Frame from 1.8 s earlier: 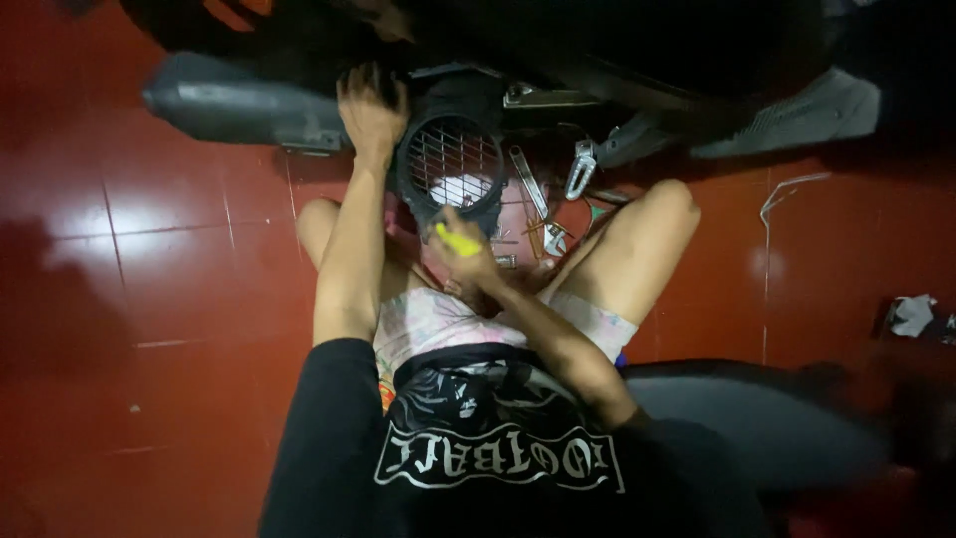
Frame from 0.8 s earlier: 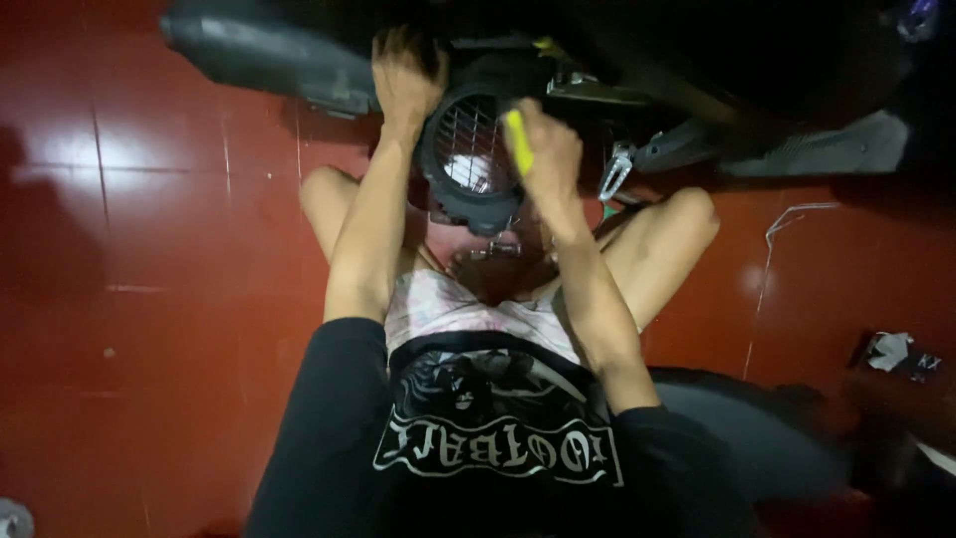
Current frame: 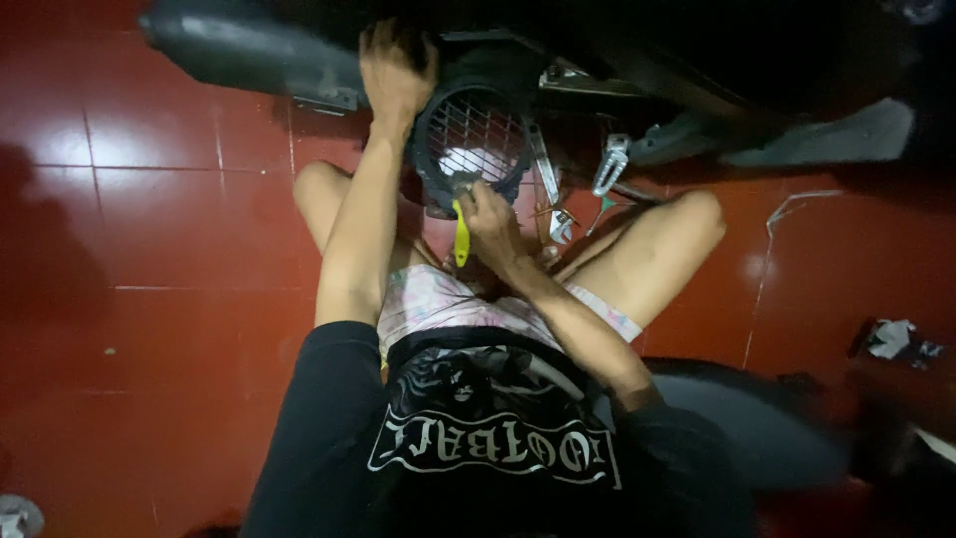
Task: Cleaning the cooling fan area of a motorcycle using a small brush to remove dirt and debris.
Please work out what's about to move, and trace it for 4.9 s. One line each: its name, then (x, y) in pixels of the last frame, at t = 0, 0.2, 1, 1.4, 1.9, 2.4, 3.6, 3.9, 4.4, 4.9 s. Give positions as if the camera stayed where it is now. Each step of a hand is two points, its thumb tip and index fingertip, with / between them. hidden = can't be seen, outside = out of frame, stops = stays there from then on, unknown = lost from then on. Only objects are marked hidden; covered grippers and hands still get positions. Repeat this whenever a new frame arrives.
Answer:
small yellow-handled paintbrush: (462, 224) (484, 153) (459, 214) (516, 141) (514, 118) (506, 115) (476, 109) (550, 110) (528, 128) (491, 188)
left hand: (427, 36)/(417, 27) (423, 39)/(417, 34) (425, 36)/(414, 29) (426, 38)/(415, 30) (426, 39)/(416, 31) (426, 43)/(418, 35) (423, 51)/(415, 50) stops
right hand: (461, 198)/(469, 199) (483, 143)/(484, 133) (481, 197)/(474, 185) (482, 148)/(483, 142) (501, 120)/(508, 113) (498, 123)/(506, 115) (464, 118)/(484, 122) (515, 113)/(519, 115) (500, 123)/(509, 111) (483, 177)/(485, 161)

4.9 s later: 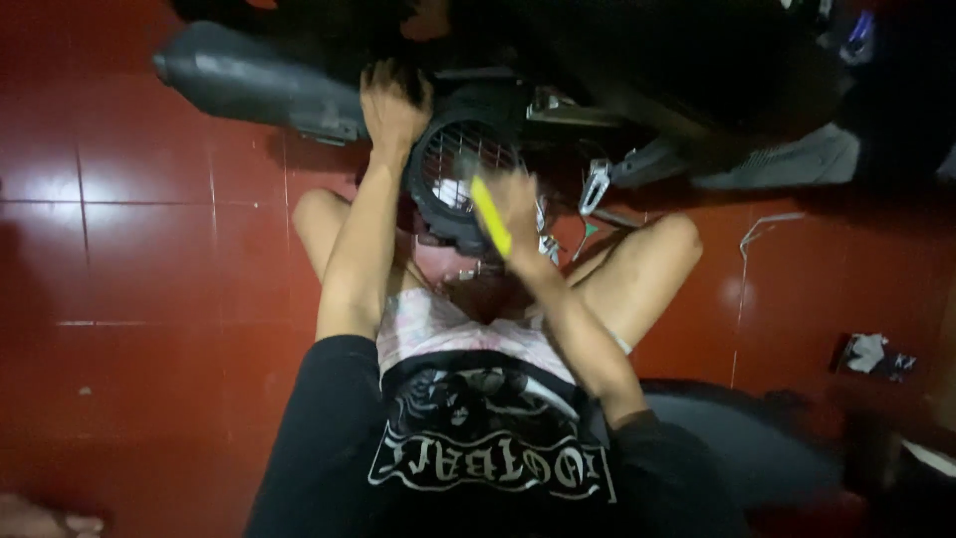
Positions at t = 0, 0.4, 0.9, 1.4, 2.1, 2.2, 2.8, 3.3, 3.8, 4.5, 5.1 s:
small yellow-handled paintbrush: (484, 205) (476, 243) (452, 200) (449, 186) (428, 234) (443, 177) (450, 178) (522, 153) (470, 159) (450, 156) (500, 129)
right hand: (476, 194)/(479, 178) (460, 229)/(465, 222) (470, 181)/(473, 166) (463, 165)/(465, 155) (443, 219)/(433, 205) (452, 180)/(438, 157) (453, 168)/(450, 165) (495, 157)/(487, 164) (465, 157)/(468, 153) (458, 141)/(468, 139) (483, 126)/(472, 132)

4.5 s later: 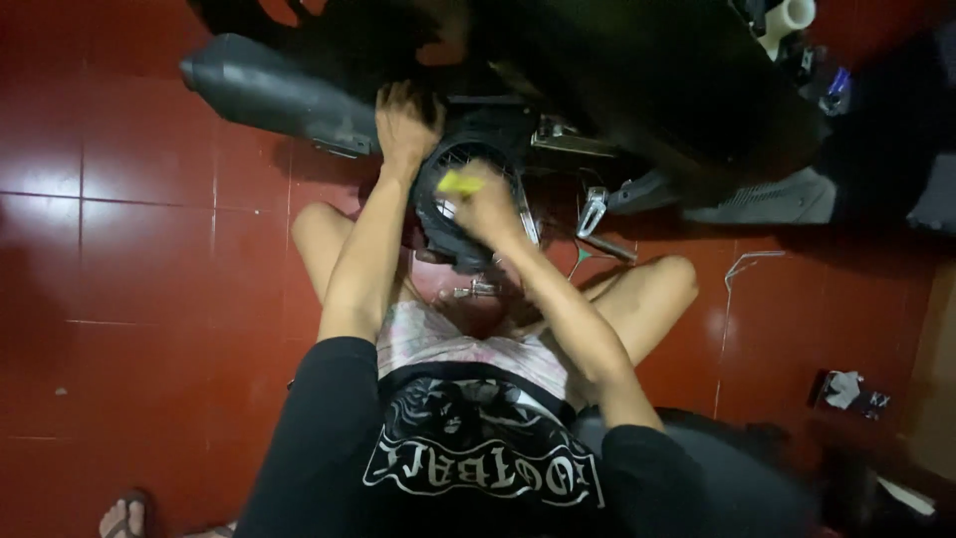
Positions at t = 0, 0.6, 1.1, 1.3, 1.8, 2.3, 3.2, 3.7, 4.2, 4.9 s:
small yellow-handled paintbrush: (459, 184) (507, 161) (482, 192) (461, 261) (455, 271) (460, 248) (456, 264) (491, 209) (529, 205) (504, 201)
right hand: (468, 170)/(477, 169) (492, 158)/(480, 163) (470, 183)/(476, 161) (456, 246)/(466, 233) (450, 257)/(459, 247) (463, 230)/(474, 211) (462, 244)/(460, 257) (475, 192)/(489, 190) (510, 196)/(507, 196) (495, 196)/(501, 178)

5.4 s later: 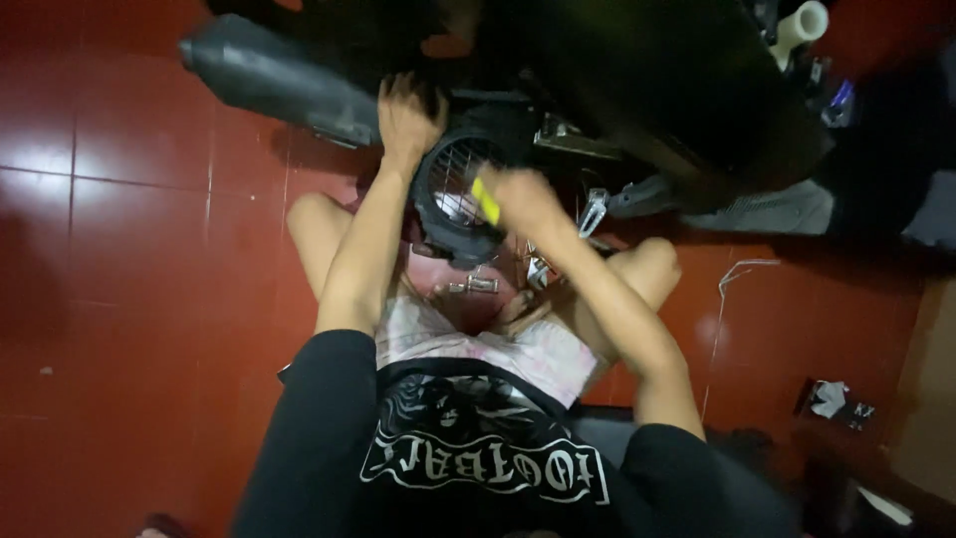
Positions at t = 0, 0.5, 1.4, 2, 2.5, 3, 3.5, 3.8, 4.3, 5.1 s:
small yellow-handled paintbrush: (482, 196) (497, 144) (483, 175) (489, 173) (479, 199) (506, 192) (505, 204) (473, 182) (470, 172) (504, 188)
right hand: (485, 194)/(490, 188) (473, 148)/(477, 142) (467, 171)/(476, 166) (472, 177)/(480, 160) (462, 195)/(473, 184) (489, 184)/(503, 171) (487, 196)/(497, 187) (463, 172)/(471, 160) (457, 165)/(464, 153) (487, 178)/(493, 165)

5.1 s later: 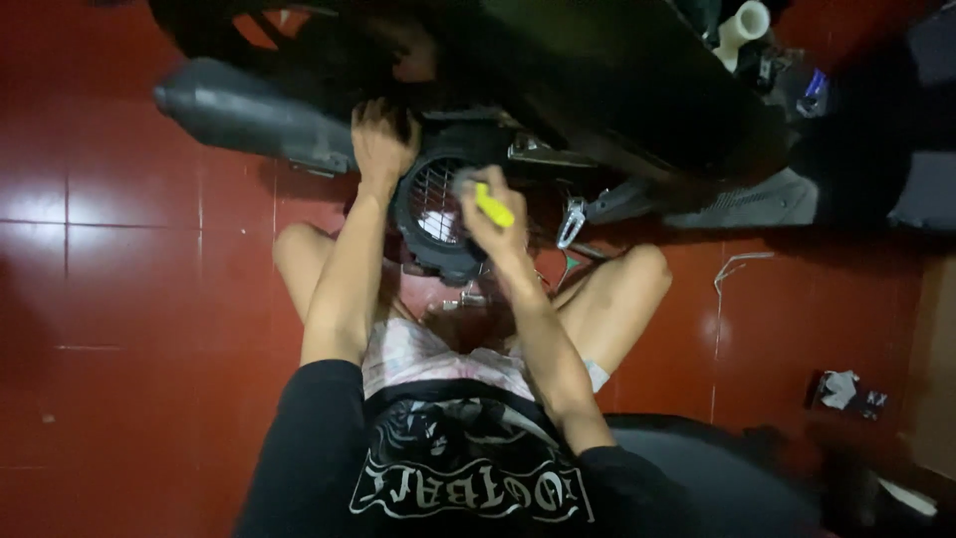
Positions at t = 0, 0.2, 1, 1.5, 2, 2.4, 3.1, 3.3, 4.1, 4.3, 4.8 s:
small yellow-handled paintbrush: (485, 200) (476, 198) (465, 180) (465, 205) (473, 208) (425, 209) (445, 221) (472, 234) (502, 205) (459, 221) (475, 220)
right hand: (469, 191)/(473, 178) (461, 188)/(468, 176) (454, 173)/(467, 163) (456, 196)/(477, 170) (467, 207)/(486, 192) (422, 180)/(419, 191) (447, 203)/(437, 207) (470, 230)/(481, 219) (489, 203)/(501, 184) (464, 202)/(469, 196) (469, 206)/(490, 189)

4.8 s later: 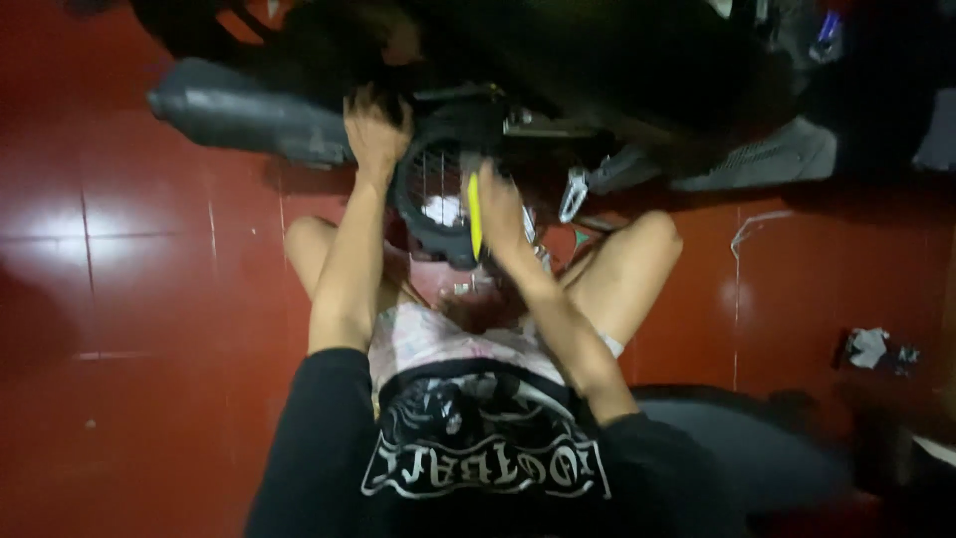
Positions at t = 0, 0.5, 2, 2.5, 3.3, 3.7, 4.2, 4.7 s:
small yellow-handled paintbrush: (474, 205) (485, 180) (431, 200) (424, 220) (440, 199) (444, 211) (430, 181) (474, 164)
right hand: (466, 192)/(485, 173) (476, 174)/(478, 156) (438, 204)/(427, 187) (425, 223)/(427, 208) (430, 214)/(432, 206) (431, 220)/(441, 206) (426, 178)/(422, 160) (461, 171)/(465, 152)

